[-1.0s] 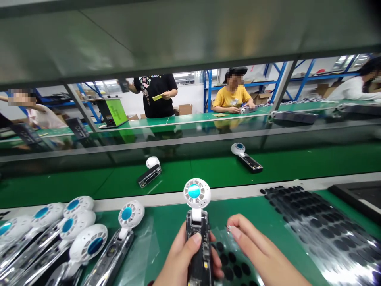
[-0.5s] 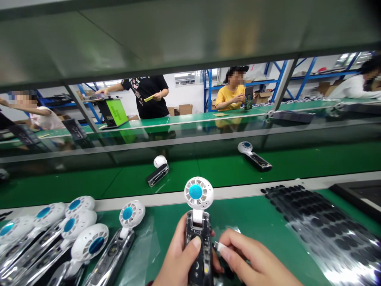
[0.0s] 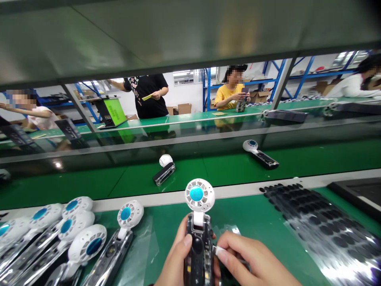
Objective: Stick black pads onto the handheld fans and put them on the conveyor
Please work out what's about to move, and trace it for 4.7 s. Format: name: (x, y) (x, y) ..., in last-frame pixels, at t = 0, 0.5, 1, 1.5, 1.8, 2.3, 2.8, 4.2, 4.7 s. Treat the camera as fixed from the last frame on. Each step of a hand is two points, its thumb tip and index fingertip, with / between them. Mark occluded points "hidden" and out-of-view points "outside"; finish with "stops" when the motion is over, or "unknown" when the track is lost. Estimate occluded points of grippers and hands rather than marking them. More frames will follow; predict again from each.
handheld fan with white head and black handle: (199, 232) (204, 233) (208, 235) (171, 200) (161, 171) (165, 167) stops
handheld fan with white head and black handle: (165, 170) (165, 170) (165, 170) (165, 170) (165, 170) (199, 163) (197, 180) (213, 245) (213, 246)
small white pick tool: (218, 250) (220, 251) (220, 252) (237, 219) (219, 243) (212, 243) (213, 245) (230, 245) (226, 249)
left hand: (193, 231)/(199, 214) (190, 227)/(197, 214) (192, 225)/(199, 215) (164, 194)/(170, 196) (163, 167)/(162, 168) (199, 163)/(196, 163) (194, 176)/(199, 180) (233, 272)/(214, 236) (233, 273)/(216, 238)
right hand: (216, 251)/(219, 270) (218, 250)/(226, 269) (219, 251)/(223, 269) (229, 223)/(236, 240) (223, 249)/(217, 249) (223, 253)/(209, 247) (222, 254)/(211, 252) (228, 242)/(220, 251) (227, 248)/(216, 253)

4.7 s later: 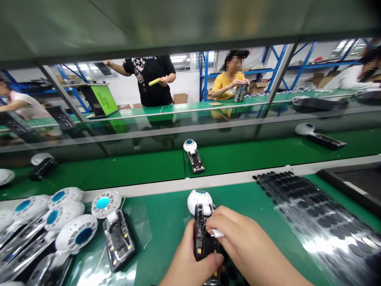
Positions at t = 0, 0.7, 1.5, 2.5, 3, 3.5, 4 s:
handheld fan with white head and black handle: (204, 232) (202, 231) (194, 231) (197, 233) (197, 229) (200, 223) (200, 219)
small white pick tool: (218, 234) (217, 237) (218, 229) (222, 233) (220, 238) (226, 237) (224, 240)
left hand: (223, 255)/(209, 223) (222, 249)/(205, 219) (202, 228)/(198, 214) (187, 223)/(194, 214) (193, 230)/(194, 212) (203, 236)/(198, 208) (205, 239)/(202, 209)
right hand: (218, 232)/(208, 238) (219, 231)/(204, 234) (203, 231)/(202, 222) (206, 238)/(199, 219) (206, 236)/(197, 215) (211, 234)/(201, 205) (213, 240)/(200, 207)

